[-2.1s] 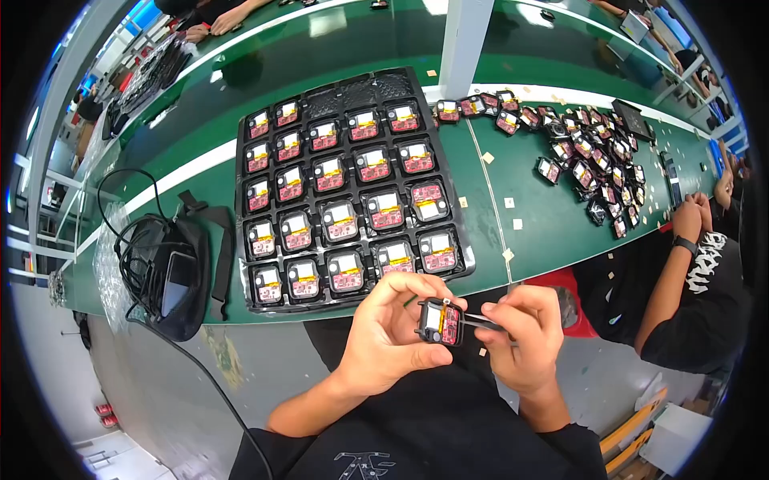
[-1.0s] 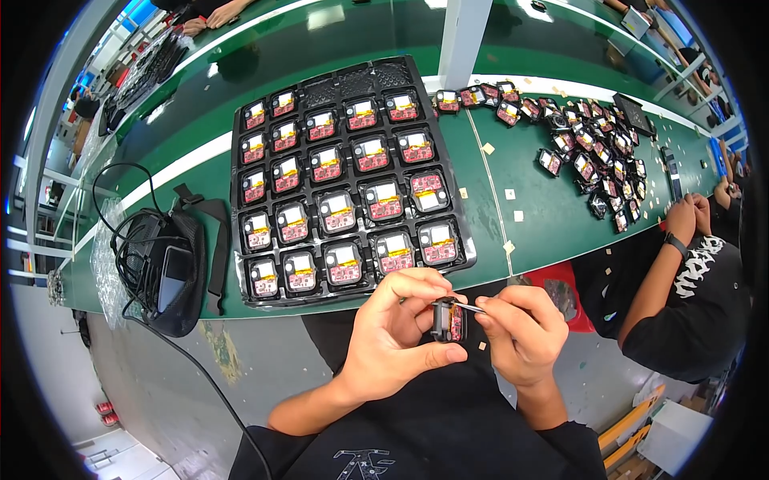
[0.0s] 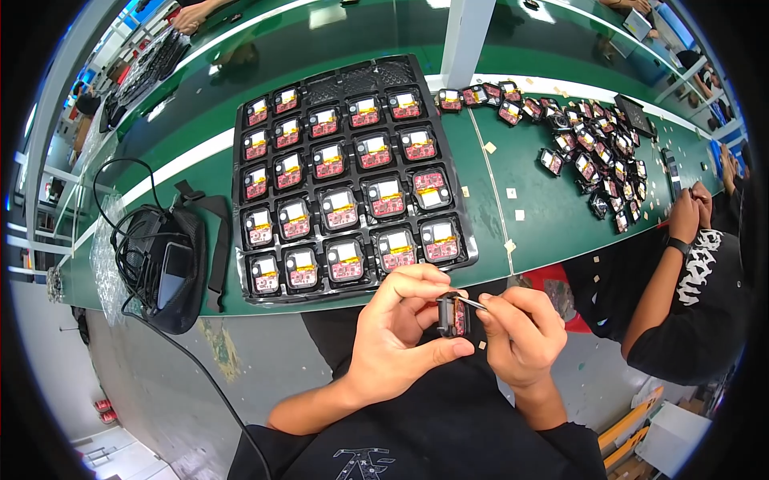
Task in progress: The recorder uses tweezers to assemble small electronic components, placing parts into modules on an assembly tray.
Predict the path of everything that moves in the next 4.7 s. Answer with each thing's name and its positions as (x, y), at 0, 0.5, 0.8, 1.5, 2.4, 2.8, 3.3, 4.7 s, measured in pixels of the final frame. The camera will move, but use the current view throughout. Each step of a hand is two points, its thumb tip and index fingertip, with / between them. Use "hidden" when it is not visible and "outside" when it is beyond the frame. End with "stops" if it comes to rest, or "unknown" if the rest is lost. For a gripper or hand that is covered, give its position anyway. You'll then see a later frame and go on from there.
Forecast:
metal tweezers: (473, 304) hidden hidden hidden (524, 325) (497, 310) (472, 300) (475, 297)
black module with red circuit board: (441, 318) (428, 317) (332, 185) (322, 88) stops
black module with red circuit board: (550, 161) (550, 161) (550, 161) (548, 202) (479, 317) (452, 303) (454, 305) (457, 309)
right hand: (477, 313)/(486, 298) (521, 248)/(527, 232) (539, 186)/(558, 167) (535, 200)/(548, 191) (473, 344)/(494, 304) (468, 310)/(479, 274) (466, 308)/(475, 290) (475, 302)/(484, 292)

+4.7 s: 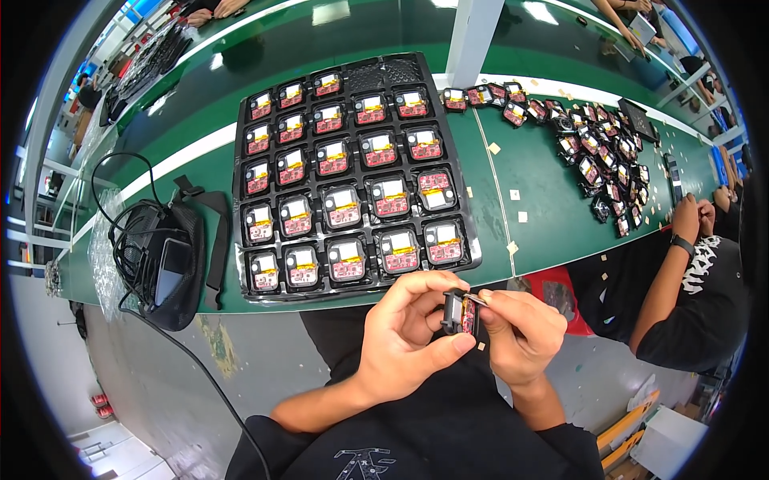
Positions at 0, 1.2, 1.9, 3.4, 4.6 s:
metal tweezers: (477, 300) (473, 303) hidden (532, 348) (476, 304)
black module with red circuit board: (461, 313) (459, 317) (358, 225) (371, 76) (371, 76)
black module with red circuit board: hidden hidden hidden (480, 322) (450, 314)
left hand: (467, 344)/(451, 282) (467, 348)/(448, 287) (355, 227)/(351, 191) (479, 358)/(478, 282) (462, 351)/(448, 275)
right hand: (477, 305)/(486, 295) (473, 309)/(482, 296) (578, 189)/(602, 174) (474, 354)/(505, 296) (476, 312)/(486, 295)

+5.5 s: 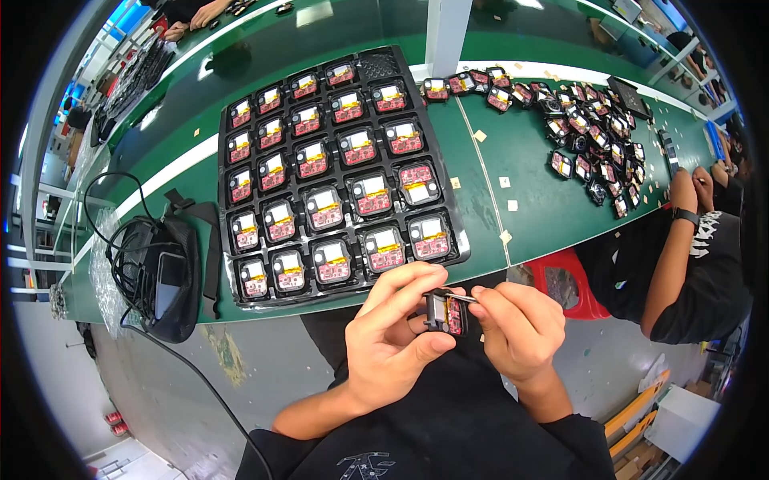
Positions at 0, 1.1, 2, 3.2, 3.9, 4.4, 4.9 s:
metal tweezers: (460, 298) (486, 288) hidden hidden hidden (488, 208) (489, 212)
black module with red circuit board: (446, 314) (388, 300) (388, 67) (381, 65) stops
clear plastic tray: (108, 272) (108, 272) (108, 272) (101, 283) (76, 283) (144, 258) (178, 212)
left hand: (455, 343)/(439, 267) (392, 337)/(375, 241) (387, 70)/(385, 62) (117, 316)/(113, 309) (89, 331)/(75, 315) (129, 379)/(136, 385) (110, 318)/(101, 334)
right hand: (469, 301)/(482, 291) (490, 290)/(497, 275) (501, 205)/(499, 204) (514, 190)/(510, 191) (511, 207)/(509, 208) (490, 213)/(490, 209) (490, 216)/(492, 213)

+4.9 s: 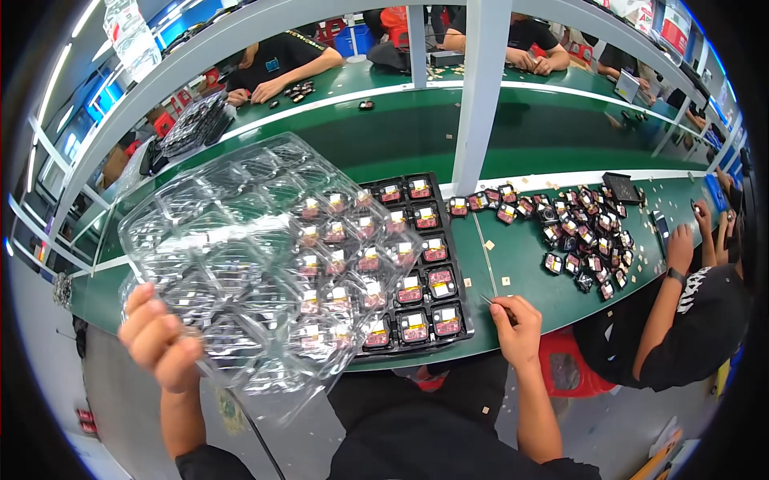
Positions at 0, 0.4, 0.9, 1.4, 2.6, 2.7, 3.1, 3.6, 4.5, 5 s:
metal tweezers: (493, 302) (500, 304) (498, 300) (497, 300) (497, 299) (498, 300) (513, 300) (531, 300) (469, 381) (453, 372)
clear plastic tray: (267, 274) (376, 269) (397, 235) (398, 237) (375, 266) stops
black module with red circuit board: (552, 263) (552, 263) (552, 263) (552, 263) (552, 263) (552, 263) (552, 263) (527, 302) (432, 384) (430, 379)
left hand: (201, 332)/(195, 341) (280, 302)/(277, 298) (304, 305)/(335, 289) (308, 305)/(327, 291) (398, 374)/(431, 358) (396, 370)/(425, 354) (330, 357)/(350, 344) (295, 396)/(291, 393) (432, 402)/(442, 361) (435, 400)/(433, 358)
right hand: (494, 306)/(496, 303) (498, 305)/(500, 302) (500, 304)/(501, 302) (499, 303)/(499, 302) (500, 304)/(500, 302) (500, 304)/(500, 302) (542, 283)/(548, 271) (518, 303)/(532, 289) (454, 406)/(453, 360) (463, 378)/(463, 369)

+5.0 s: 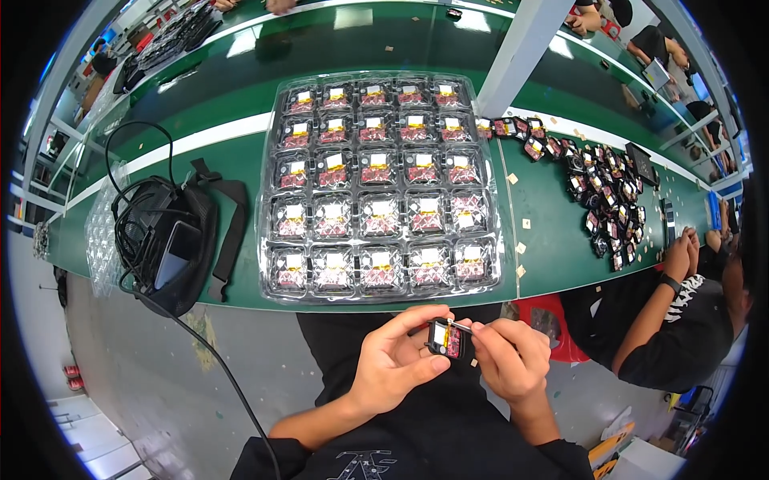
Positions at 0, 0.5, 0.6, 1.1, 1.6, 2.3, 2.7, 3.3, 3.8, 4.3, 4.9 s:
metal tweezers: (465, 328) (462, 327) (461, 328) (466, 331) (462, 330) (464, 333) (484, 332) hidden hidden hidden hidden
black module with red circuit board: (446, 340) (445, 339) (443, 338) (447, 338) (447, 338) (450, 341) (442, 351) hidden hidden (434, 266) (434, 266)
black module with red circuit board: (590, 224) (590, 224) (590, 224) (590, 224) (590, 224) (590, 224) (590, 224) (590, 224) (590, 224) (590, 224) (542, 293)
left hand: (446, 365)/(444, 308) (445, 363)/(446, 308) (442, 361)/(443, 307) (445, 359)/(446, 304) (447, 359)/(448, 304) (450, 364)/(449, 306) (445, 376)/(448, 315) (450, 264)/(450, 236) (435, 276)/(432, 244) (433, 300)/(446, 278) (463, 349)/(465, 323)
right hand: (474, 336)/(479, 326) (474, 335)/(478, 326) (472, 334)/(475, 326) (478, 335)/(481, 328) (474, 335)/(477, 329) (474, 338)/(479, 334) (486, 336)/(492, 324) (504, 281)/(516, 257) (489, 286)/(507, 262) (566, 237)/(589, 230) (523, 316)/(544, 292)

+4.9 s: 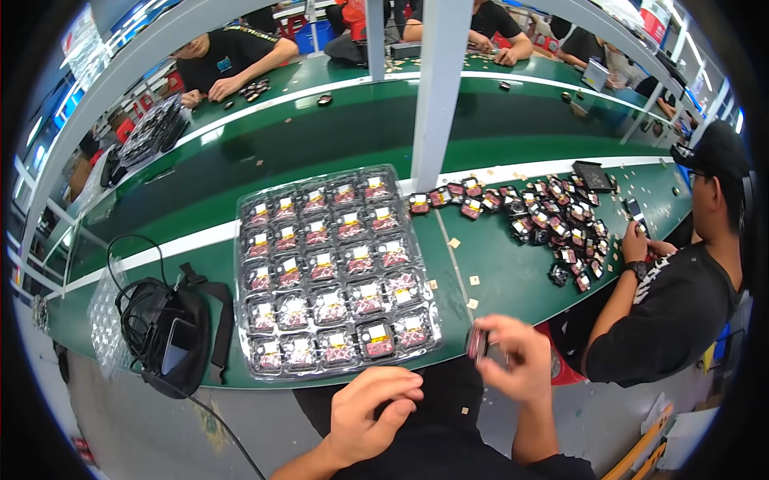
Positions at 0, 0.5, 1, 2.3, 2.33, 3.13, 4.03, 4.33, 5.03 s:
metal tweezers: hidden (464, 422) (416, 379) (415, 376) (415, 377) (417, 377) (419, 376) (419, 377) (431, 376)
black module with red circuit board: (478, 343) (417, 424) (368, 395) (371, 390) (371, 390) (378, 392) (383, 390) stops
left hand: (414, 402)/(413, 381) (413, 420)/(445, 394) (393, 416)/(380, 358) (395, 412)/(385, 355) (395, 412)/(385, 356) (401, 413)/(392, 358) (412, 410)/(391, 357) unknown
right hand: (479, 363)/(491, 339) (439, 416)/(450, 400) (426, 387)/(428, 373) (425, 380)/(427, 371) (426, 380)/(427, 371) (428, 382)/(430, 372) (428, 381)/(431, 372) stops

